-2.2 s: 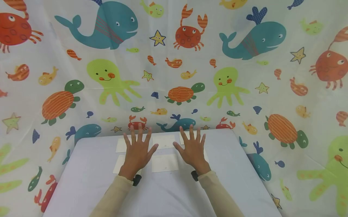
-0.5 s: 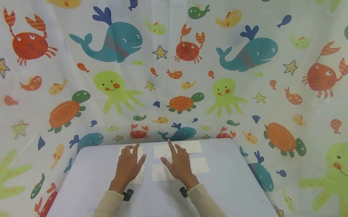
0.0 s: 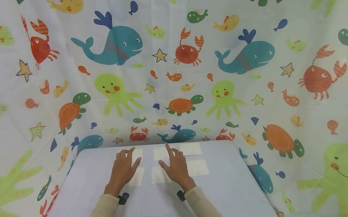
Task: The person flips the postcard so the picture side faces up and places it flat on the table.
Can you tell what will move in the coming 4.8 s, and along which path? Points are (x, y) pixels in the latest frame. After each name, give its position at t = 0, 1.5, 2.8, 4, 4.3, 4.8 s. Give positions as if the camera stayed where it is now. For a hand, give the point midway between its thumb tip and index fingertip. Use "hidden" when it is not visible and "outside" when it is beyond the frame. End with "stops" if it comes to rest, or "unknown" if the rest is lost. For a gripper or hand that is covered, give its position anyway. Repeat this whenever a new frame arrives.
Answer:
left hand: (132, 154) (115, 169) (110, 175) (114, 176) stops
right hand: (159, 153) (149, 160) (140, 172) (135, 174) stops

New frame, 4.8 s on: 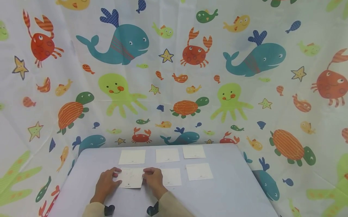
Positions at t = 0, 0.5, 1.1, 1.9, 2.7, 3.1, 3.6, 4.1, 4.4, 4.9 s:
red postcard with white back: (130, 178) (130, 178) (130, 177) (128, 177) (128, 170) (128, 170) (129, 170) (130, 174) (131, 175) (131, 177)
left hand: (116, 178) (115, 178) (112, 175) (109, 175) (109, 172) (109, 171) (110, 172) (110, 177) (111, 179) (111, 180)

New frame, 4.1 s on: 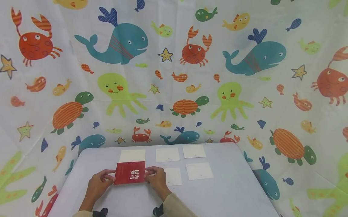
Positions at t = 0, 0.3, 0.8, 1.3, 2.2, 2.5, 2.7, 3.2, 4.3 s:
left hand: (110, 176) (111, 178) (111, 179) (111, 180) (115, 177) (122, 175) (127, 175) (137, 172) (149, 173)
right hand: (141, 174) (141, 176) (142, 177) (141, 178) (145, 175) (147, 174) (148, 173) (153, 170) (165, 171)

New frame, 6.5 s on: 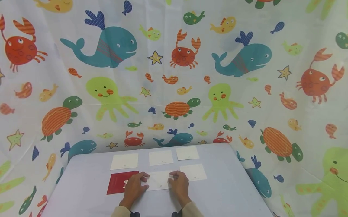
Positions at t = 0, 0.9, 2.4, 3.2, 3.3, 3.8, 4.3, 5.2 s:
white postcard with black text: (160, 180) (160, 179) (159, 179) (158, 173) (158, 173) (158, 173) (158, 175) (157, 177)
left hand: (144, 183) (143, 180) (141, 179) (140, 177) (140, 177) (140, 175) (140, 176) (139, 180)

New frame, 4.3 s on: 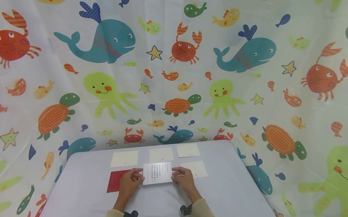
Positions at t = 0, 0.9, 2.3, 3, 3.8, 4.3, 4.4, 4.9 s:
left hand: (139, 174) (139, 178) (142, 177) (151, 174) (161, 172) (166, 173) (167, 173) (171, 173)
right hand: (169, 175) (168, 177) (169, 176) (173, 173) (179, 171) (184, 170) (185, 170) (191, 171)

